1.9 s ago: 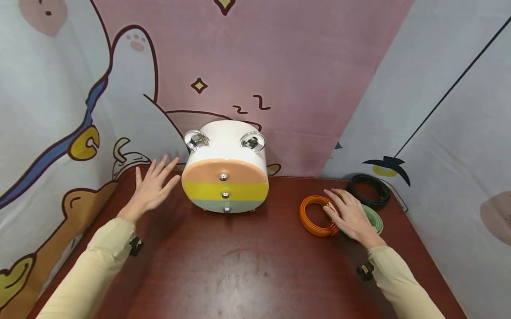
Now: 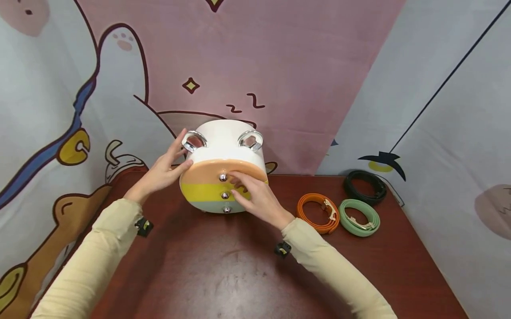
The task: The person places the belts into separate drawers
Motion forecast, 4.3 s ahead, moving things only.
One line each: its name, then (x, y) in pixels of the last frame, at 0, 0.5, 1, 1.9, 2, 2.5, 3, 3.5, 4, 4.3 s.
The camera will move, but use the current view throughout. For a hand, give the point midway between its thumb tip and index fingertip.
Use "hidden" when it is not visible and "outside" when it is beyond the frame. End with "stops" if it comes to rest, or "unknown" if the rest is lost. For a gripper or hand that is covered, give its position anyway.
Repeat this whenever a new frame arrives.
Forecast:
peach-orange drawer with silver knob: (223, 173) (223, 173) (225, 172) (224, 173) (224, 174) (223, 180) (223, 184) (224, 189) (224, 193) (223, 194)
right hand: (234, 183) (226, 180) (228, 177) (226, 179) (226, 180) (225, 191) (225, 198) (227, 205) (226, 212) (226, 213)

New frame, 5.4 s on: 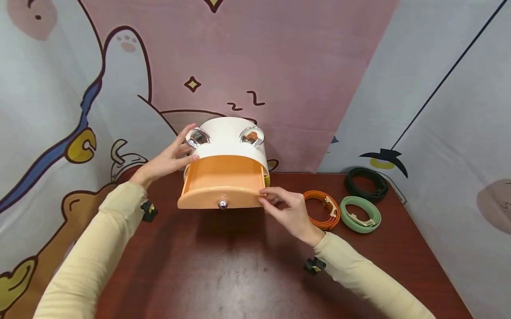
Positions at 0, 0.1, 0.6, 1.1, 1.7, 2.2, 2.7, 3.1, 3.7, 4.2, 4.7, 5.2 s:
coiled orange belt: (320, 210) (320, 210) (320, 210) (320, 210) (320, 210) (320, 210) (320, 210) (320, 210) (317, 210) (315, 208) (310, 205) (305, 201)
right hand: (266, 198) (270, 197) (286, 195) (298, 192) (313, 193) (320, 194) (325, 199) (317, 215) (310, 217) (307, 216) (305, 211) (306, 203)

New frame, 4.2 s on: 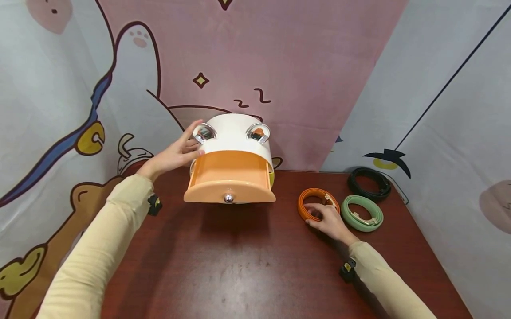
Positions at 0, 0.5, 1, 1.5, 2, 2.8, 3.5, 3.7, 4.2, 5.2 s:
coiled orange belt: (319, 206) (314, 203) (309, 198) (308, 192) (304, 184) (300, 176) (288, 171) (280, 171) (256, 172) (233, 168)
right hand: (311, 214) (308, 208) (310, 201) (310, 193) (310, 187) (304, 182) (293, 181) (286, 183) (265, 185) (250, 174)

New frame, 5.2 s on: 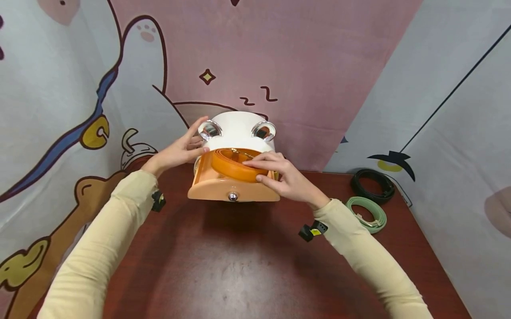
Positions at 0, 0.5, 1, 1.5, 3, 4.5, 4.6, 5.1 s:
coiled orange belt: (240, 166) (245, 163) (245, 162) (248, 164) stops
right hand: (256, 172) (259, 168) (257, 170) (262, 172) (266, 173) (251, 193) (249, 196) (246, 199)

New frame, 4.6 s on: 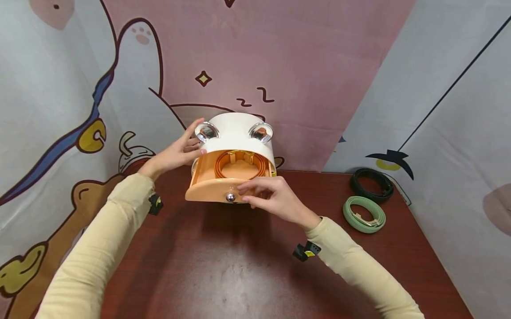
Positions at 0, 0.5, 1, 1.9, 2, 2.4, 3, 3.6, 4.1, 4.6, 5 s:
peach-orange drawer with silver knob: (231, 185) (231, 185) (230, 185) (230, 179) (230, 179) (231, 175) (232, 172) (232, 170) (233, 168) (234, 166) (234, 164)
right hand: (246, 197) (243, 201) (238, 201) (235, 192) (235, 191) (235, 186) (238, 180) (237, 178) (235, 175) (237, 170) (237, 168)

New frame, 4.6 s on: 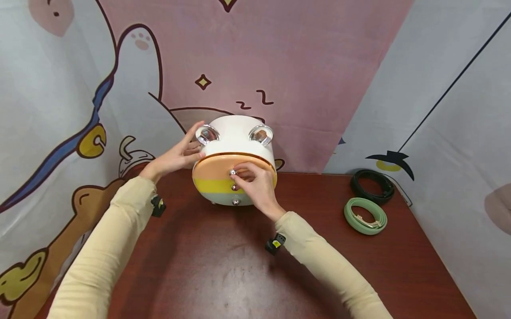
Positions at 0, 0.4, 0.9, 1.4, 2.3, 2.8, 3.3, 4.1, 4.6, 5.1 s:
right hand: (237, 173) (238, 171) (238, 169) (237, 168) (238, 169) (238, 170) (239, 170) (243, 187) (242, 189) (236, 190)

